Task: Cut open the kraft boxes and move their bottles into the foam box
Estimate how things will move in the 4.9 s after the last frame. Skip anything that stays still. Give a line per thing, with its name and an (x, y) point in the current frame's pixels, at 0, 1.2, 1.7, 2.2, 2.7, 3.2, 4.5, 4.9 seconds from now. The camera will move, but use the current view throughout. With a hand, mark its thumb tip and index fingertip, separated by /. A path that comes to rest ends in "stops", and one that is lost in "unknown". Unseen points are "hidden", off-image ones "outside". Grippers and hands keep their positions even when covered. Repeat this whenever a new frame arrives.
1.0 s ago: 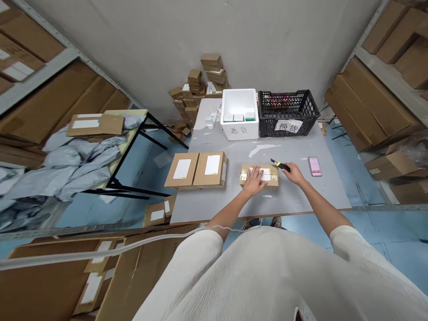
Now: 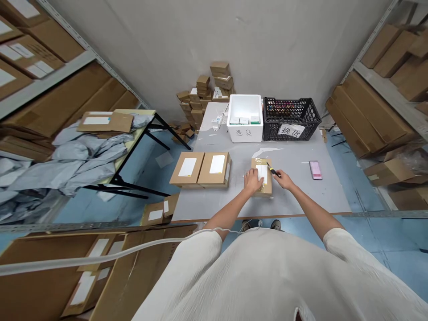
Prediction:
black and yellow utility knife: (274, 171) (285, 179) (285, 176) (286, 180) (288, 178) (283, 180) (281, 174) (277, 176)
left hand: (262, 177)/(257, 170) (265, 186)/(270, 176) (267, 187)/(271, 177) (267, 187)/(271, 176) (266, 172)/(269, 165) (265, 173)/(268, 167) (254, 186)/(250, 171) (250, 185)/(244, 171)
right hand: (273, 175)/(274, 175) (283, 175)/(283, 180) (288, 177)/(285, 176) (284, 180)/(286, 183) (290, 177)/(288, 178) (285, 183)/(282, 178) (281, 178)/(282, 174) (274, 177)/(277, 177)

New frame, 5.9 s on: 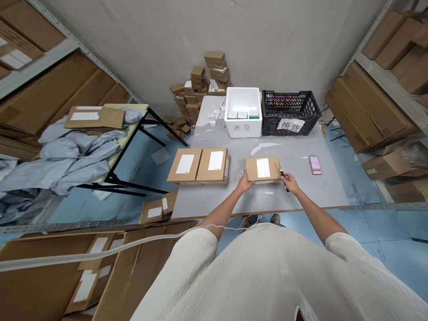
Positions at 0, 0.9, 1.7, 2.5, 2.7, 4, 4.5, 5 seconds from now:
black and yellow utility knife: (284, 177) (289, 169) (265, 165) (257, 164) (256, 164) (295, 165) stops
left hand: (254, 181)/(247, 168) (249, 174)/(247, 165) (244, 181)/(253, 172) (244, 180)/(252, 172) (244, 181)/(253, 172) (250, 179)/(255, 172) (270, 176)/(272, 169) (270, 178)/(274, 168)
right hand: (281, 176)/(283, 177) (285, 165)/(288, 166) (265, 167)/(262, 165) (257, 167)/(256, 167) (257, 167)/(256, 168) (295, 168)/(294, 168) (300, 168)/(298, 169) (299, 168)/(296, 168)

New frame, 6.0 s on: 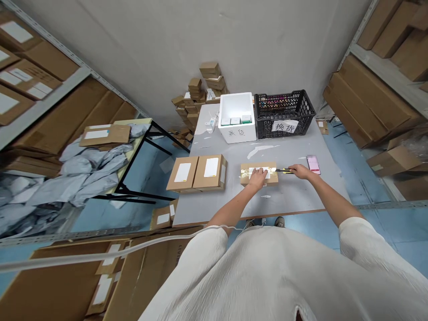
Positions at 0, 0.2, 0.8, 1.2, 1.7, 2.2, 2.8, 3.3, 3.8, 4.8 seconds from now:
black and yellow utility knife: (286, 170) (283, 172) (289, 169) (287, 175) (286, 175) (286, 173) (289, 171) (278, 165) (265, 168) (269, 164)
left hand: (263, 184)/(267, 173) (263, 184)/(266, 173) (265, 174)/(266, 166) (263, 173)/(267, 165) (262, 174)/(267, 162) (261, 174)/(267, 161) (262, 172)/(265, 163) (257, 184)/(256, 172) (247, 183)/(248, 178) (263, 188)/(261, 170)
right hand: (287, 172)/(287, 173) (286, 173)/(286, 175) (291, 171)/(290, 171) (287, 178)/(285, 175) (286, 178)/(283, 174) (286, 176)/(283, 171) (288, 175)/(286, 170) (280, 169)/(280, 164) (266, 172)/(266, 169) (267, 166)/(268, 165)

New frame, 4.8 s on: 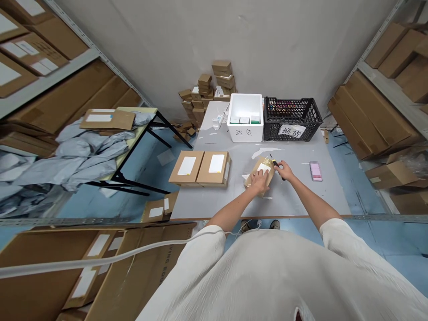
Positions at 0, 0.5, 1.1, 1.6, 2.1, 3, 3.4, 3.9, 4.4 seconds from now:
black and yellow utility knife: (277, 166) (277, 175) (284, 173) (284, 172) (283, 174) (287, 174) (284, 179) stops
left hand: (268, 188)/(268, 171) (255, 183)/(265, 170) (265, 183)/(269, 175) (265, 185)/(269, 175) (265, 185)/(269, 176) (266, 174)/(269, 166) stops
right hand: (275, 167)/(276, 167) (275, 175)/(277, 177) (286, 175)/(285, 175) (287, 172)/(284, 172) (285, 175)/(283, 175) (289, 174)/(289, 176) (285, 183)/(283, 178) stops

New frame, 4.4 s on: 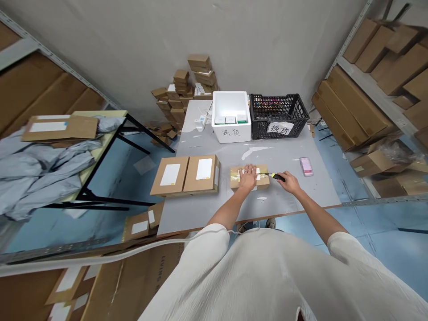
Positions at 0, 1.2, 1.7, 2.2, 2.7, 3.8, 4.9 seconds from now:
black and yellow utility knife: (278, 177) (284, 168) (290, 179) (296, 181) (290, 187) stops
left hand: (255, 174)/(257, 166) (257, 179)/(256, 169) (252, 189)/(249, 177) (253, 189)/(250, 177) (253, 188)/(250, 177) (245, 188)/(230, 172) (239, 197)/(241, 192)
right hand: (278, 180)/(275, 175) (284, 172)/(283, 167) (288, 185)/(290, 183) (292, 187)/(295, 184) (276, 176)/(276, 171) (267, 175)/(266, 166) (259, 174)/(262, 170)

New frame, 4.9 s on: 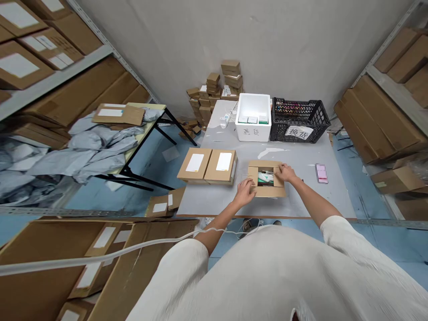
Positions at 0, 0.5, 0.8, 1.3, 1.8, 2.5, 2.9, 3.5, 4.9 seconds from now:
green and white bottle carton: (265, 178) (265, 178) (265, 178) (265, 178) (265, 178) (256, 178) (256, 180) (257, 175) (305, 153)
left hand: (254, 190)/(256, 186) (255, 193)/(258, 180) (250, 190)/(247, 177) (251, 192)/(248, 170) (250, 192)/(250, 166) (250, 191)/(247, 165) (250, 191)/(247, 165) (252, 192)/(248, 166) (252, 191)/(252, 171)
right hand: (275, 172)/(278, 169) (272, 178)/(277, 166) (275, 175)/(278, 164) (291, 177)/(292, 171) (285, 175)/(283, 167) (252, 182)/(251, 179) (253, 185)/(250, 177) (258, 181)/(257, 173) (305, 152)/(315, 143)

